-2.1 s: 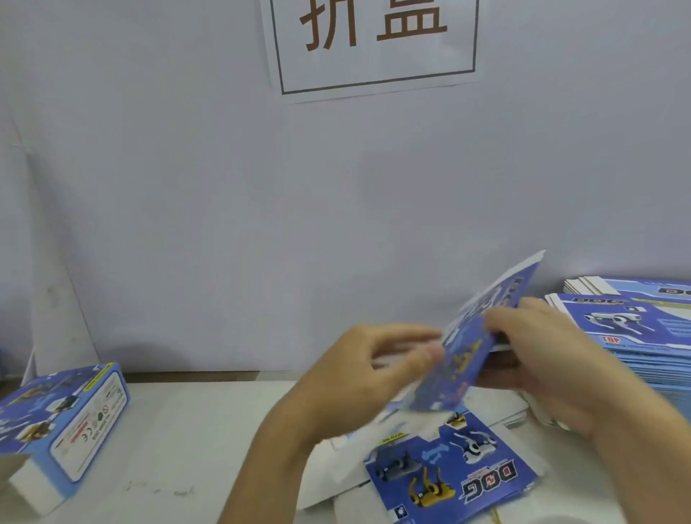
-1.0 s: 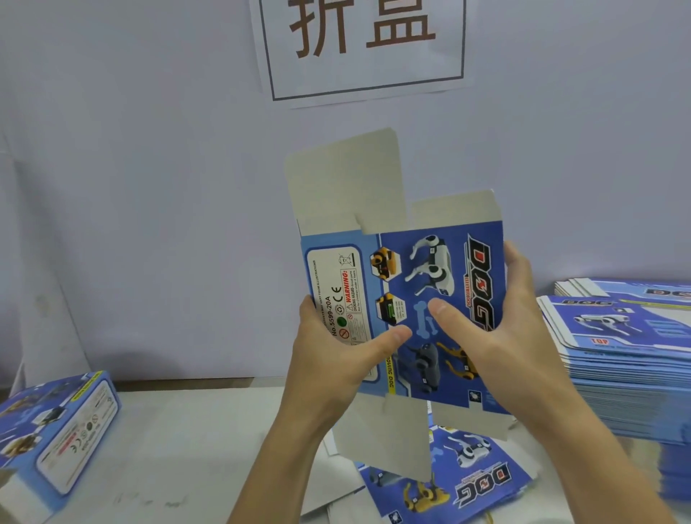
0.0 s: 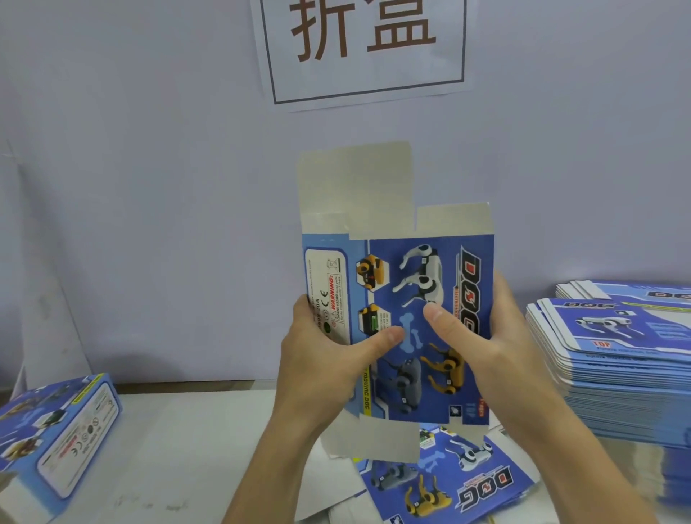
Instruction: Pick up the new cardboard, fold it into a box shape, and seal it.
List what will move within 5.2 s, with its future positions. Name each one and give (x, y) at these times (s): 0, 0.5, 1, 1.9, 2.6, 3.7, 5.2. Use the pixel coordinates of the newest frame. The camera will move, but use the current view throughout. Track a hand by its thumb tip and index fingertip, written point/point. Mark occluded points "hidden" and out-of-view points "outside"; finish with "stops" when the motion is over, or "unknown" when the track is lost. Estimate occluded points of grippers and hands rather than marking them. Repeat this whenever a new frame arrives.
blue DOG toy cardboard box: (402, 324) (437, 354) (408, 366) (408, 386) (411, 383) (410, 379) (417, 383)
left hand: (402, 335)/(348, 291) (410, 359)/(408, 334) (390, 299)/(329, 229) (321, 289)/(332, 259) (330, 289)/(349, 297) (361, 276)/(362, 275) (389, 312)/(387, 287)
right hand: (430, 312)/(446, 263) (465, 326)/(478, 249) (413, 330)/(483, 223) (462, 281)/(438, 262) (469, 282)/(430, 293) (467, 293)/(426, 277) (469, 311)/(448, 299)

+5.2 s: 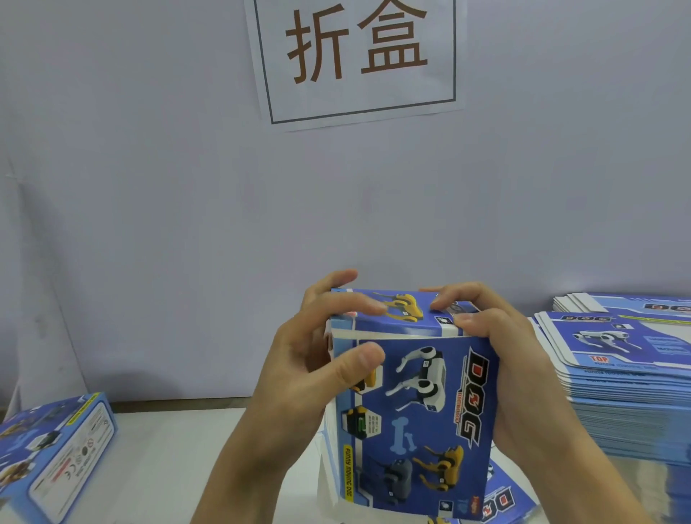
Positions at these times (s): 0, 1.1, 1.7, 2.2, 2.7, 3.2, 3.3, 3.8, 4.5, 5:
blue DOG toy cardboard box: (412, 405) (414, 410) (406, 411) (314, 313) (420, 314) (382, 426) (379, 438) (386, 441) (403, 445) (406, 447)
left hand: (382, 335)/(381, 309) (377, 330)/(394, 333) (397, 356)/(386, 296) (235, 306)/(240, 308) (400, 368)/(380, 344) (345, 336)/(304, 283) (357, 341)/(322, 295) (349, 341)/(357, 348) (359, 369)/(376, 365) (363, 367)/(381, 361)
right hand: (463, 331)/(442, 318) (449, 354)/(433, 343) (442, 333)/(427, 329) (394, 341)/(382, 373) (454, 311)/(501, 304) (388, 416)/(441, 295) (382, 406)/(426, 300) (397, 374)/(402, 325) (465, 360)/(462, 383) (471, 338)/(458, 344)

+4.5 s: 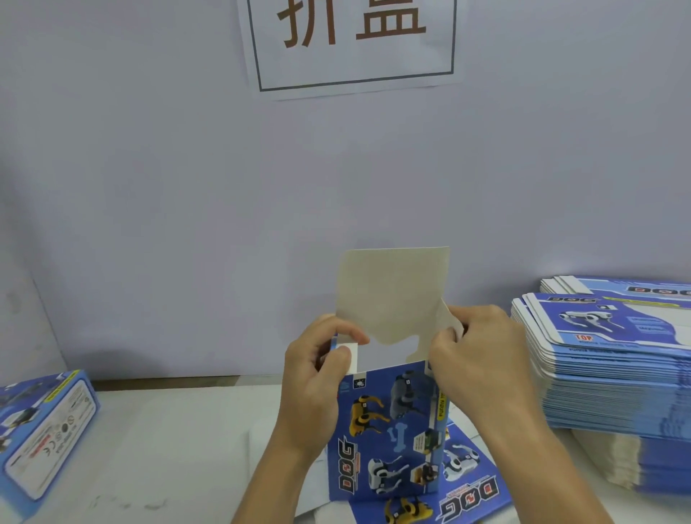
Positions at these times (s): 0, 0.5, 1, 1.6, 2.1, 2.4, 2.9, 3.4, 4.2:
blue DOG toy cardboard box: (391, 419) (394, 421) (390, 422) (382, 419) (385, 418) (383, 412) (385, 410) (387, 410) (396, 398)
left hand: (349, 344)/(366, 341) (352, 342)/(371, 337) (350, 340)/(367, 337) (329, 337)/(352, 332) (333, 327)/(310, 278) (305, 323)/(340, 327) (356, 341)/(359, 330) (366, 364)/(366, 324) (374, 432)/(357, 355)
right hand: (454, 337)/(450, 360) (461, 316)/(448, 322) (452, 315)/(435, 307) (409, 327)/(388, 323) (412, 329)/(420, 286) (445, 312)/(408, 315) (416, 341)/(405, 310) (420, 352)/(407, 316) (444, 342)/(439, 318)

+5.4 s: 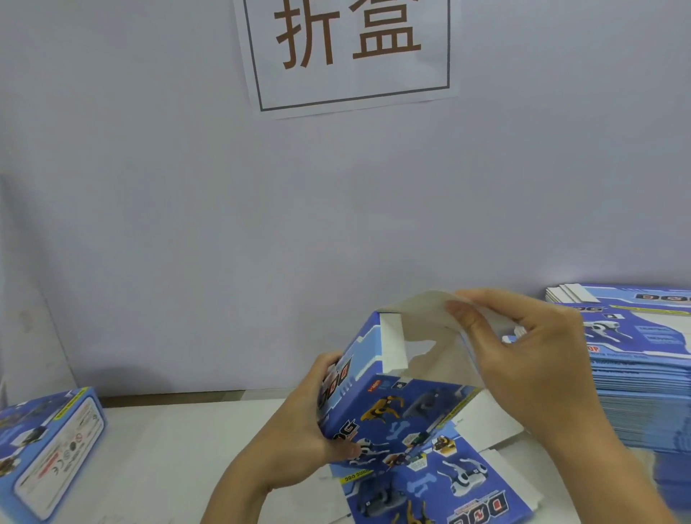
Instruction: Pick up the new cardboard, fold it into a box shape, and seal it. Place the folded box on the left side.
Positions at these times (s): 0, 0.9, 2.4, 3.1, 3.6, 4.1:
blue DOG toy cardboard box: (394, 394) (361, 337) hidden hidden hidden hidden
blue DOG toy cardboard box: (426, 481) (426, 481) (394, 444) (430, 411) (432, 438) (382, 394)
left hand: (371, 441)/(358, 360) (341, 356)/(339, 343) (394, 488)/(399, 460) (414, 424)/(423, 436) (348, 399)/(358, 389) (320, 353)/(284, 325)
right hand: (450, 301)/(443, 300) (569, 305)/(571, 274) (431, 413)/(411, 401) (450, 396)/(413, 409) (439, 431)/(436, 426) (454, 370)/(436, 341)

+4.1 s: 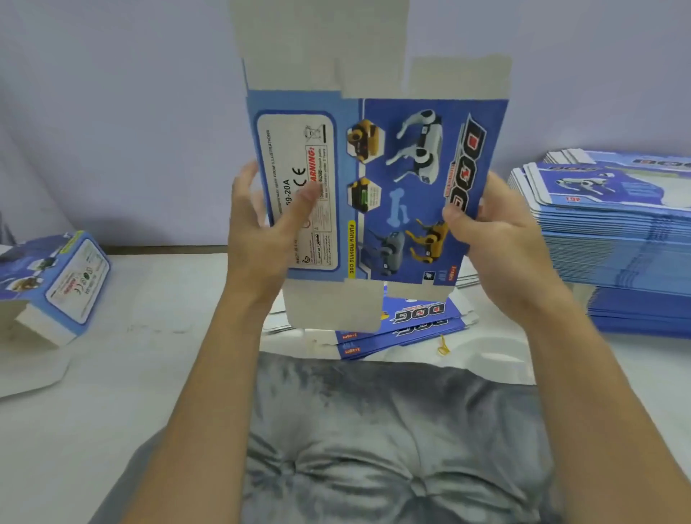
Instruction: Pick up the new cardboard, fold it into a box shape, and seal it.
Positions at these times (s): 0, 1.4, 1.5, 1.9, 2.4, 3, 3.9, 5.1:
blue DOG toy cardboard box: (373, 189) (393, 181) (399, 186) (366, 178) (386, 164) (358, 181) (344, 130) (440, 245)
left hand: (313, 179)/(277, 161) (369, 174)/(327, 128) (374, 181)/(343, 136) (373, 135)/(286, 63) (351, 95)/(356, 132) (317, 138)/(318, 70) (225, 39)/(308, 74) (317, 166)/(322, 189)
right hand: (441, 206)/(428, 175) (426, 147)/(473, 79) (426, 142)/(479, 59) (406, 148)/(460, 44) (471, 85)/(418, 113) (431, 140)/(418, 87) (435, 123)/(438, 32) (457, 193)/(517, 248)

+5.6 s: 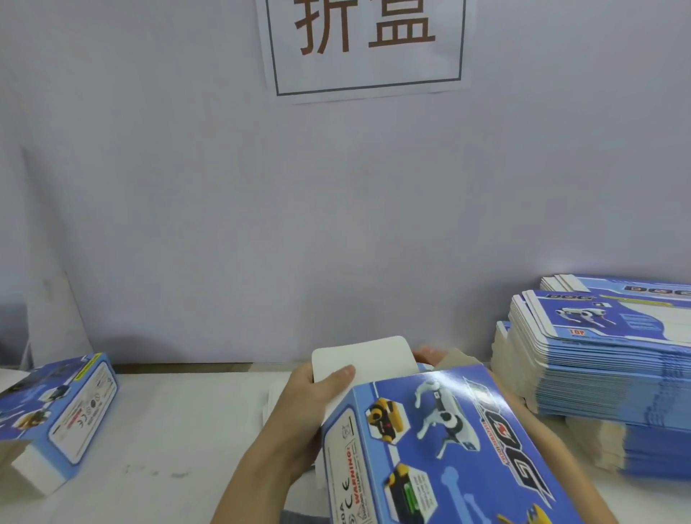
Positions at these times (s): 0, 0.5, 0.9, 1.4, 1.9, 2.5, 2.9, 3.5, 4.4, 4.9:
blue DOG toy cardboard box: (437, 454) (433, 473) (432, 468) (442, 444) (417, 379) (388, 335) (401, 361) (401, 357) (404, 355) (412, 358)
left hand: (353, 365)/(352, 371) (363, 374)/(361, 374) (364, 370)/(369, 357) (357, 326)/(359, 326) (352, 292)/(347, 287) (359, 278)/(331, 253) (348, 280)/(348, 297) (325, 280)/(351, 275) (355, 298)/(362, 281) (389, 281)/(400, 282)

